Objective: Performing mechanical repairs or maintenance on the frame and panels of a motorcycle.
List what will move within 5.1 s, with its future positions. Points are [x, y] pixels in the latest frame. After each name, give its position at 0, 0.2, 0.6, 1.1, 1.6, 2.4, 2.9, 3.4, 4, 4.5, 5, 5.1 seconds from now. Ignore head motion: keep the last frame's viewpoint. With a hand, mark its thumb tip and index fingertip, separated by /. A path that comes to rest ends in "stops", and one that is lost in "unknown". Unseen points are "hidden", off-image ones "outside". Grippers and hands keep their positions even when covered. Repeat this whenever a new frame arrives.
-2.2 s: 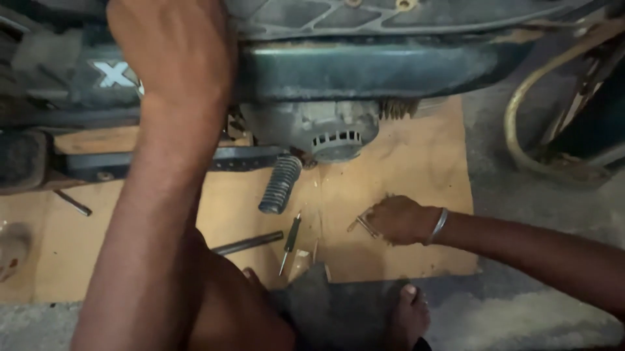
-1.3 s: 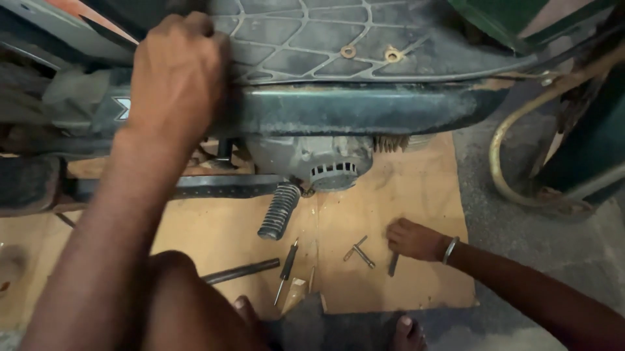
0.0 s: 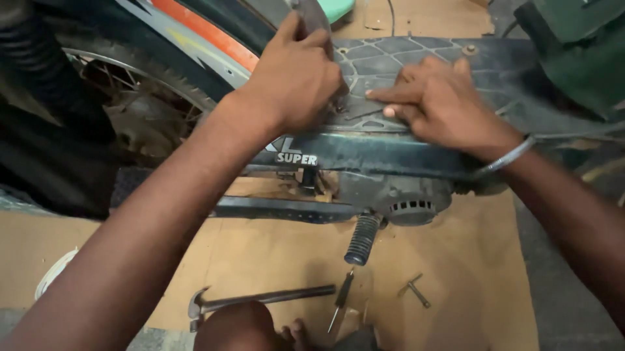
flat dark metal tool with notched tip: [379, 110] [381, 99] [371, 97] [373, 97] [374, 94] [403, 137] hidden hidden [391, 113] [376, 87] [389, 66] [398, 56]
left hand: [315, 96]/[320, 91] [325, 97]/[319, 92] [330, 93]/[328, 86] [336, 95]/[333, 86] [339, 84]/[330, 77] [325, 111]/[323, 101] [330, 108]/[324, 106] [324, 123]/[319, 122] [324, 122]/[323, 111] [329, 112]/[334, 97] [350, 98]/[344, 91] [355, 92]/[341, 83]
right hand: [389, 112]/[373, 95] [390, 102]/[374, 88] [380, 98]/[365, 85] [380, 97]/[366, 83] [382, 98]/[366, 82] [403, 148]/[390, 113] [403, 120]/[396, 106] [407, 112]/[398, 101] [394, 126]/[389, 96] [382, 88]/[377, 76] [394, 74]/[396, 68] [402, 64]/[407, 61]

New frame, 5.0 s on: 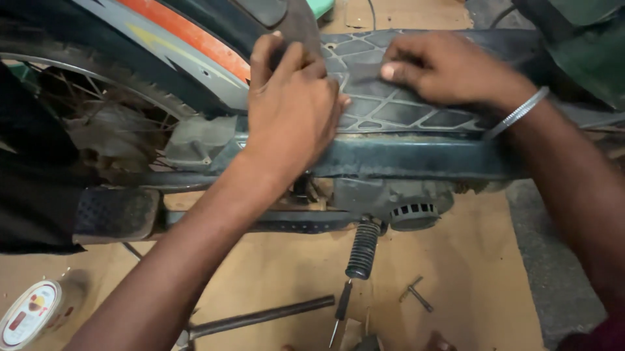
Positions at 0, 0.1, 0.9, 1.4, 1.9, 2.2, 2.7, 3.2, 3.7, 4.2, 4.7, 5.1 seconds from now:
flat dark metal tool with notched tip: [379, 71] [388, 60] [385, 65] [384, 78] [379, 76] [373, 78] [357, 89] [358, 89] [355, 84] [355, 116] [335, 150] [410, 126]
left hand: [340, 108]/[332, 101] [344, 101]/[329, 92] [337, 90]/[322, 88] [328, 93]/[329, 85] [320, 90]/[322, 84] [332, 82]/[330, 79] [308, 83]/[305, 80] [312, 94]/[303, 91] [317, 96]/[316, 98] [320, 91]/[318, 91] [321, 94]/[320, 87] [343, 68]/[335, 68]
right hand: [385, 80]/[386, 74] [392, 69]/[398, 65] [391, 65]/[400, 65] [391, 79]/[403, 83] [386, 78]/[402, 80] [380, 82]/[397, 82] [367, 88]/[361, 78] [364, 87]/[355, 75] [361, 84]/[349, 75] [382, 158]/[362, 106] [362, 178]/[342, 151] [411, 140]/[418, 119]

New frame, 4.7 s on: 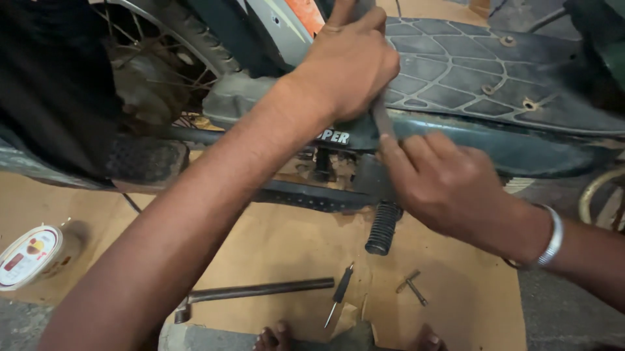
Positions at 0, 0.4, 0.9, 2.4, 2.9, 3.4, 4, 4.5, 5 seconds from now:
flat dark metal tool with notched tip: [386, 130] [473, 113] [481, 130] [473, 93] [431, 90] [412, 98] [413, 95] [402, 100] [343, 100]
left hand: [372, 76]/[372, 70] [398, 55]/[387, 55] [370, 65]/[369, 65] [368, 55]/[373, 48] [362, 59]/[367, 51] [359, 57]/[358, 47] [367, 56]/[356, 50] [366, 52]/[357, 47] [340, 58]/[364, 41]
right hand: [408, 161]/[394, 131] [472, 126]/[481, 108] [467, 143]/[480, 124] [483, 104]/[484, 88] [479, 117]/[437, 91] [435, 120]/[423, 99] [430, 118]/[417, 99] [419, 119]/[409, 103] [341, 135]/[343, 123]

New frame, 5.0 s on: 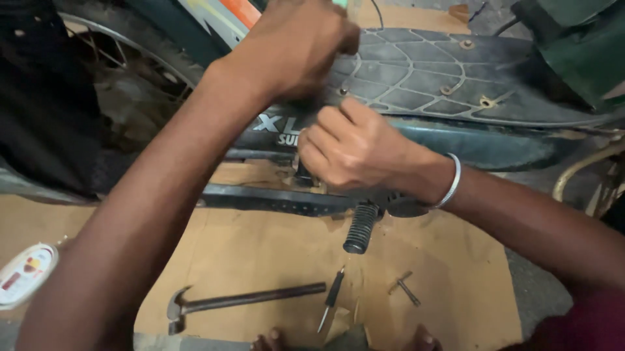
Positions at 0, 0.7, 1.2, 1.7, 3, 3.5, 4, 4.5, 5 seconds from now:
flat dark metal tool with notched tip: [322, 107] [367, 83] [367, 72] [364, 65] [362, 56] [357, 65] [372, 70] [381, 104] [375, 75]
left hand: [320, 66]/[342, 49] [342, 99]/[332, 98] [331, 110]/[315, 112] [348, 142]/[342, 102] [360, 131]/[357, 90] [361, 125]/[353, 89] [355, 120]/[350, 84] [333, 106]/[339, 74] [340, 112]/[342, 91]
right hand: [324, 140]/[324, 129] [368, 96]/[351, 32] [384, 82]/[352, 60] [381, 84]/[341, 76] [375, 75]/[348, 80] [389, 75]/[345, 83] [392, 83]/[347, 90] [378, 135]/[357, 89] [365, 83]/[373, 63]

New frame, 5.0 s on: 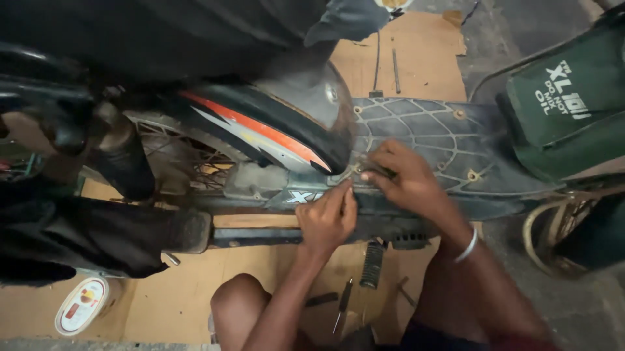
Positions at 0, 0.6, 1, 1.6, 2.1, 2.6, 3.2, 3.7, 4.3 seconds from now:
flat dark metal tool with notched tip: [377, 170] [353, 163] [353, 164] [350, 169] [354, 167] [352, 161] [352, 166] [349, 160] [350, 166]
left hand: [352, 192]/[352, 177] [346, 191]/[342, 175] [341, 194]/[340, 171] [336, 195]/[338, 173] [336, 193]/[336, 172] [335, 192]/[337, 170] [335, 194]/[339, 172] [333, 194]/[338, 170] [330, 193]/[337, 175]
right hand: [370, 175]/[375, 160] [373, 175]/[362, 164] [372, 162]/[366, 153] [377, 171]/[361, 162] [366, 166]/[368, 155] [380, 166]/[363, 156] [367, 170]/[363, 154] [377, 167]/[361, 152] [368, 163]/[369, 156]

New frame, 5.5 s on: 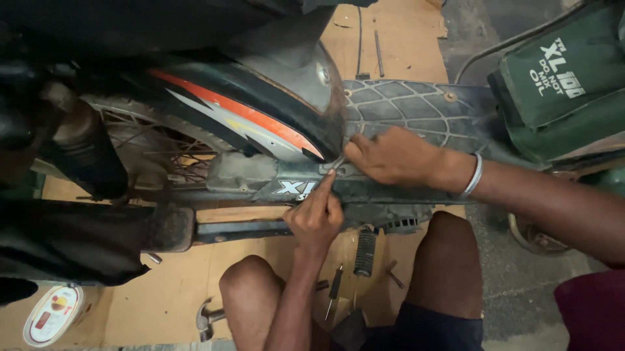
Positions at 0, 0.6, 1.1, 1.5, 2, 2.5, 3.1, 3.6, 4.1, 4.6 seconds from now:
flat dark metal tool with notched tip: [343, 159] [394, 150] [396, 147] [400, 150] [403, 157] [371, 150] [361, 147] [357, 146] [355, 154] hidden
left hand: [324, 190]/[330, 170] [348, 174]/[345, 153] [354, 149]/[350, 155] [369, 144]/[363, 140] [359, 150]/[355, 146] [340, 176]/[336, 169] [341, 174]/[344, 148] [341, 174]/[341, 158] [345, 184]/[340, 155] [344, 180]/[345, 154]
right hand: [363, 163]/[360, 150] [384, 158]/[385, 140] [386, 158]/[389, 137] [391, 160]/[394, 140] [396, 162]/[393, 146] [374, 155]/[364, 148] [368, 148]/[354, 143] [358, 150]/[348, 149] [363, 159]/[352, 152] [384, 184]/[373, 170]

